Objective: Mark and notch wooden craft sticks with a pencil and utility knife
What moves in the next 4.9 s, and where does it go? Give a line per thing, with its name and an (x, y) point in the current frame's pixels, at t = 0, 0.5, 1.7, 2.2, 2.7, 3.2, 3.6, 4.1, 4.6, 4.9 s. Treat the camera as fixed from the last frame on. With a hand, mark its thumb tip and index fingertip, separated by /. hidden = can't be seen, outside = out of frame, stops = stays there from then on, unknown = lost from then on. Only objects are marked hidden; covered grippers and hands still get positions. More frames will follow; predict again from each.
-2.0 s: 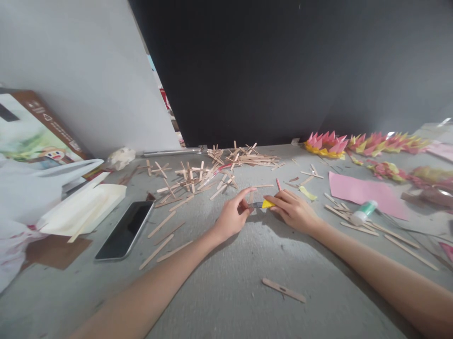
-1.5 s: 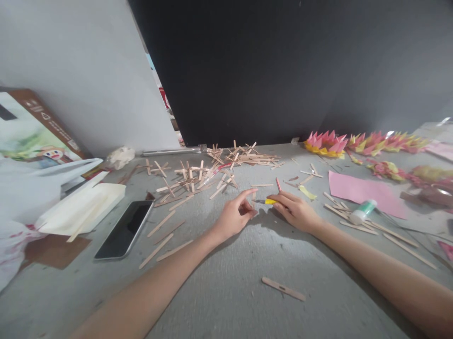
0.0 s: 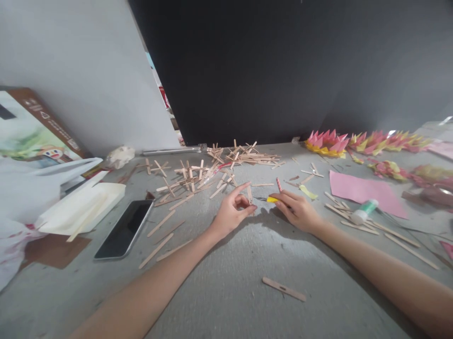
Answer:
left hand: (258, 207)/(250, 183) (258, 208)/(251, 185) (257, 209)/(255, 190) (255, 206)/(252, 186) (255, 207)/(254, 188) (255, 210)/(255, 189) (256, 213)/(258, 191) (254, 212)/(257, 191) (258, 211)/(254, 187) (258, 213)/(256, 190)

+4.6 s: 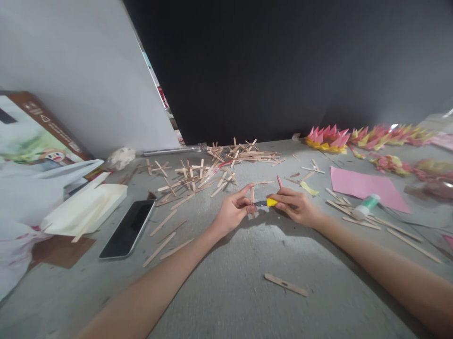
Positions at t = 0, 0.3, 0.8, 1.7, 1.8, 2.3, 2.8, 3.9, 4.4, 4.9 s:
yellow utility knife: (270, 202) (270, 205) (270, 203) (270, 205) (270, 205) (269, 201) (270, 199) (273, 196) (277, 195) (264, 210)
wooden craft stick: (253, 198) (255, 199) (254, 198) (254, 199) (254, 199) (253, 194) (250, 193) (242, 195) (250, 202) (248, 210)
red patterned pencil: (280, 183) (280, 183) (280, 183) (280, 183) (280, 183) (280, 183) (280, 183) (265, 185) (269, 188) (269, 188)
left hand: (259, 208)/(254, 185) (259, 210)/(257, 187) (259, 209)/(256, 187) (259, 210)/(256, 188) (259, 209)/(256, 187) (259, 204)/(250, 181) (255, 200)/(249, 197) (245, 198)/(246, 198) (251, 206)/(255, 203) (251, 220)/(252, 206)
right hand: (278, 205)/(267, 199) (277, 207)/(266, 201) (278, 206)/(266, 199) (276, 208)/(265, 201) (276, 207)/(265, 200) (276, 204)/(266, 198) (277, 201)/(267, 197) (274, 204)/(269, 195) (277, 200)/(271, 190) (271, 214)/(259, 206)

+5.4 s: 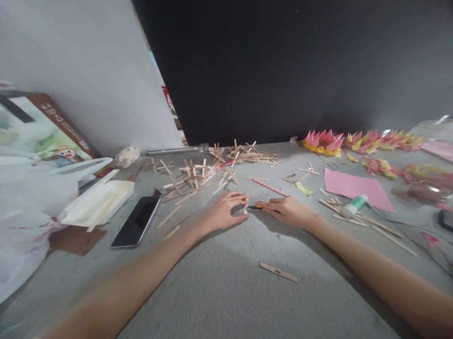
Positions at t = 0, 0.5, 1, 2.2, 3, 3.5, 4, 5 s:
right hand: (266, 210)/(255, 204) (262, 215)/(261, 214) (257, 208)/(269, 215) (251, 208)/(269, 211) (257, 209)/(271, 219) (256, 209)/(269, 212) (256, 210)/(263, 211) unknown

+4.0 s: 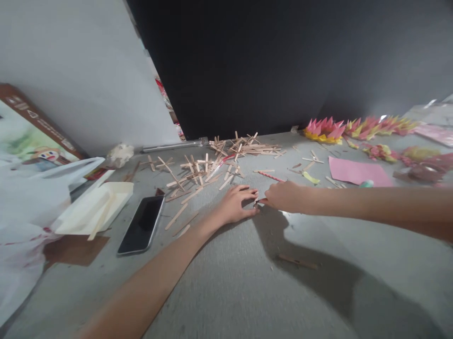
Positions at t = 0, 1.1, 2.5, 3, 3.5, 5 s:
wooden craft stick: (256, 202) (257, 203) (257, 202) (256, 200) (256, 198) (250, 187)
left hand: (259, 213)/(261, 199) (259, 213)/(261, 198) (262, 213)/(258, 194) (260, 209)/(261, 192) (262, 208)/(257, 191) (261, 196)/(253, 186)

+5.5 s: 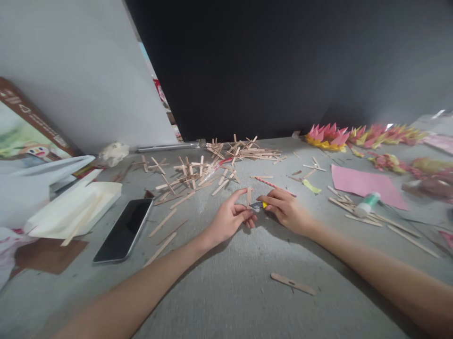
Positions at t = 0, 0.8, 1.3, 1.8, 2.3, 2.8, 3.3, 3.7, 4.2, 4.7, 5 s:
yellow utility knife: (263, 205) (263, 205) (262, 207) (262, 207) (271, 207) (269, 220) (273, 205) (273, 200) (265, 213) stops
wooden craft stick: (249, 197) (249, 197) (250, 199) (251, 198) (252, 211) (253, 210) (258, 221) (261, 224) (252, 216) stops
left hand: (256, 209)/(250, 191) (257, 210)/(250, 191) (255, 214)/(252, 189) (254, 214)/(254, 189) (254, 211)/(256, 205) (247, 202)/(244, 206) (251, 212)/(248, 215) (261, 228)/(264, 222) (259, 227)/(254, 203) stops
right hand: (267, 205)/(257, 202) (267, 205)/(257, 203) (267, 208)/(255, 205) (266, 208)/(254, 204) (268, 209)/(260, 203) (264, 219)/(266, 222) (267, 209)/(269, 204) (269, 203)/(270, 197) (267, 216)/(273, 215) stops

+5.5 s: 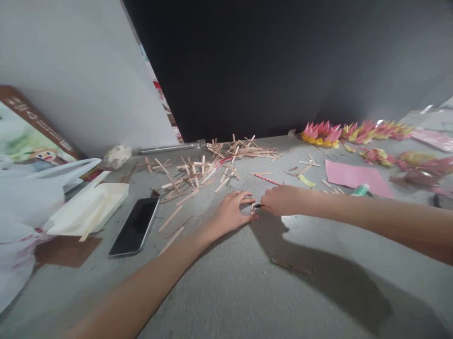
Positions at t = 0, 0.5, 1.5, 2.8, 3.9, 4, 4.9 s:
yellow utility knife: (259, 205) (256, 204) (280, 201) (267, 210) (257, 206) (256, 207) (261, 210)
left hand: (259, 219)/(254, 198) (259, 218)/(254, 197) (253, 209)/(260, 204) (252, 214)/(247, 223) (254, 214)/(248, 224) (255, 217)/(248, 223) (249, 214)/(243, 223)
right hand: (266, 208)/(270, 209) (262, 206)/(263, 208) (280, 204)/(287, 211) (269, 213)/(277, 215) (271, 207)/(274, 212) (270, 208)/(273, 211) (264, 213)/(267, 217)

